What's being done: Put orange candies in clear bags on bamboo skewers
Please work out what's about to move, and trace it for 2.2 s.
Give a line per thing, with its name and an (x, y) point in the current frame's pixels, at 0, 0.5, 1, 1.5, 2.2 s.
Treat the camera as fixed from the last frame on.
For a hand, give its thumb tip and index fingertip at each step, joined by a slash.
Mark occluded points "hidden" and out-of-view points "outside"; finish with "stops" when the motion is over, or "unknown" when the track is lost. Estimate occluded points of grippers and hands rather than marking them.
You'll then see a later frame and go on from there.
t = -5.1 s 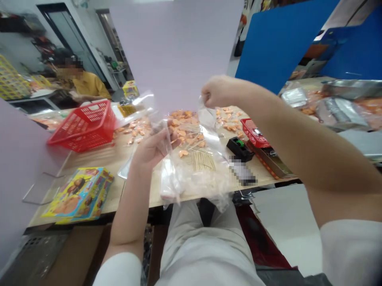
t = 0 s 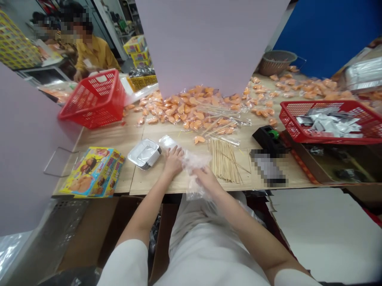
wide clear plastic bag: (197, 175) (184, 166) (179, 170) stops
stack of foil trays: (144, 153) (144, 153) (144, 153) (145, 148) (149, 146)
left hand: (186, 160)/(186, 154) (182, 163)/(187, 156) (179, 159)/(183, 156) (151, 150)/(152, 147) (155, 154)/(155, 144)
right hand: (192, 169)/(192, 168) (190, 167)/(186, 155) (192, 171)/(188, 161) stops

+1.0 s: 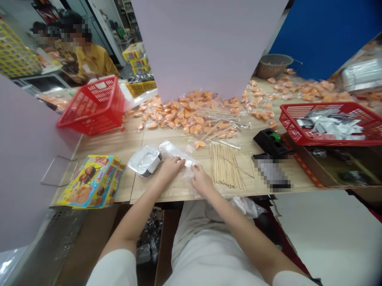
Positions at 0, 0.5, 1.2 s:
stack of foil trays: (144, 160) (145, 155) (149, 151)
left hand: (181, 164)/(184, 161) (151, 157)/(152, 153) (155, 161)/(156, 150)

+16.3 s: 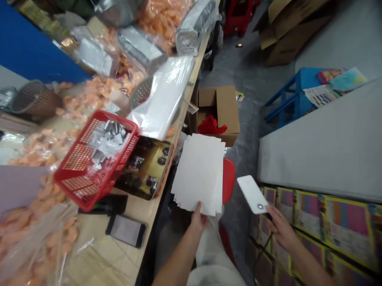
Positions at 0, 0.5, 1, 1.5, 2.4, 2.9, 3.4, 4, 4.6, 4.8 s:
white power bank with cable: (252, 195) (232, 184) (234, 187) (237, 191) hidden hidden hidden hidden hidden hidden
stack of white cardboard sheets: (200, 173) (199, 181) (204, 181) (199, 182) stops
left hand: (200, 199)/(202, 205) (200, 213)/(199, 213) (205, 213)/(203, 211) unknown
right hand: (262, 204)/(263, 207) (236, 192)/(236, 195) (224, 191)/(224, 189) (233, 203)/(235, 193) (189, 239)/(185, 235) (186, 233)/(180, 234) outside outside outside outside

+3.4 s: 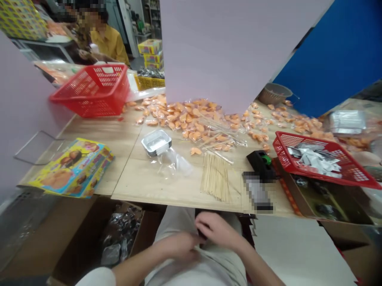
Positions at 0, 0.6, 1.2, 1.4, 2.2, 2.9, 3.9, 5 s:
single narrow clear bag: hidden hidden hidden (171, 159) (197, 182) (185, 179) (194, 172) (192, 174)
left hand: (196, 253)/(204, 247) (151, 172)/(152, 169) (174, 180)/(178, 167) (178, 181)/(179, 170) (195, 173)/(195, 171) (188, 172)/(183, 173) (198, 178)/(194, 178) (195, 180)/(193, 179)
right hand: (198, 224)/(195, 229) (169, 174)/(169, 166) (181, 157)/(177, 155) (176, 159)/(174, 158) (204, 180)/(198, 177) (207, 186)/(207, 195) (232, 196)/(230, 194) (268, 197)/(267, 193)

